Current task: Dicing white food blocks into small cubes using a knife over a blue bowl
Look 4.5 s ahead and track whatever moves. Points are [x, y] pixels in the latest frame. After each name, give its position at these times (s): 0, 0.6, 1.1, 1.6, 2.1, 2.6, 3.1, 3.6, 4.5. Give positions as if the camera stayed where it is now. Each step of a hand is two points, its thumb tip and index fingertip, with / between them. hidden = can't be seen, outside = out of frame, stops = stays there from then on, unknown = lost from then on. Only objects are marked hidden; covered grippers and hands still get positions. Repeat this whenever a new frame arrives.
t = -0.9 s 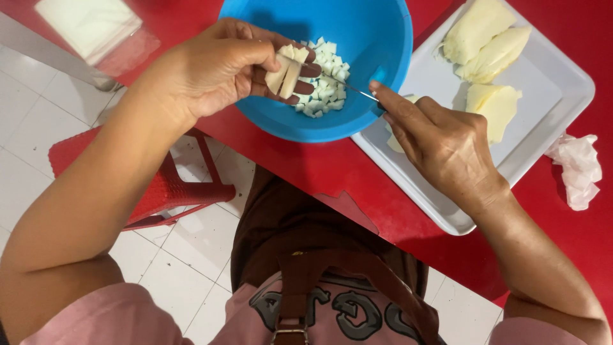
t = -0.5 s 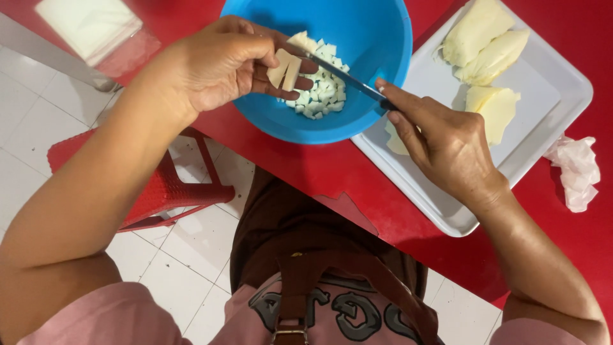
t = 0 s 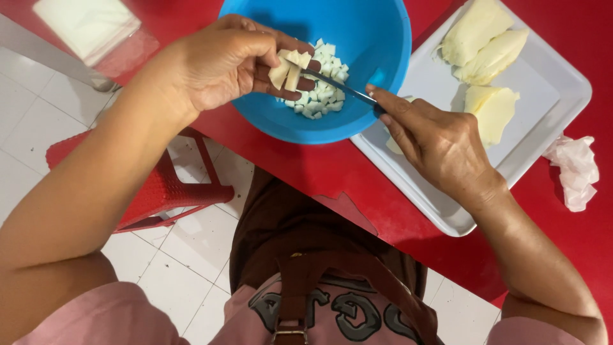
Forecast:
black-handled kitchen knife: [363, 97] [361, 95] [368, 84] [358, 90] [357, 88] [369, 86] [373, 79] [451, 64] [528, 124]
small sliced white food piece: [288, 71] [285, 66] [285, 63] [288, 62] [290, 57] [301, 37] [298, 43] hidden hidden
flat pale food slab: [395, 143] [395, 143] [395, 143] [395, 143] [395, 143] [395, 143] [395, 143] [395, 143] [415, 123]
left hand: [281, 66]/[302, 63] [284, 29]/[314, 44] [279, 18]/[308, 35] [289, 20]/[314, 37] [293, 14]/[317, 35] [299, 46]/[314, 20] [304, 32]/[303, 39] [317, 60]/[328, 42] [416, 129]/[403, 106]
right hand: [386, 120]/[376, 89] [386, 120]/[375, 87] [394, 108]/[388, 78] [389, 115]/[379, 84] [385, 109]/[373, 79] [400, 109]/[376, 88] [402, 104]/[380, 78] [468, 90]/[460, 62] [534, 150]/[524, 131]

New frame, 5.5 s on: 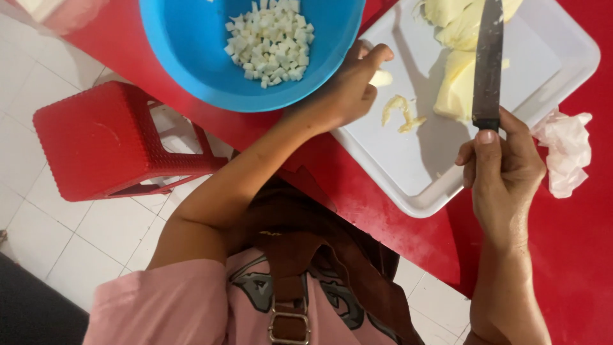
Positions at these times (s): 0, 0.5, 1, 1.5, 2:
black-handled kitchen knife: [487, 94] [485, 96] [486, 94] [465, 85] [442, 116]
flat pale food slab: [379, 78] [379, 55] [421, 73] [437, 76] [402, 84]
left hand: [363, 85]/[387, 60] [374, 69]/[368, 80] [415, 61]/[400, 11] [423, 54]/[437, 76] [406, 72]/[422, 46]
right hand: [488, 132]/[485, 110] [489, 132]/[485, 109] [469, 136]/[479, 122] [437, 110]/[452, 108] [458, 165]/[468, 136]

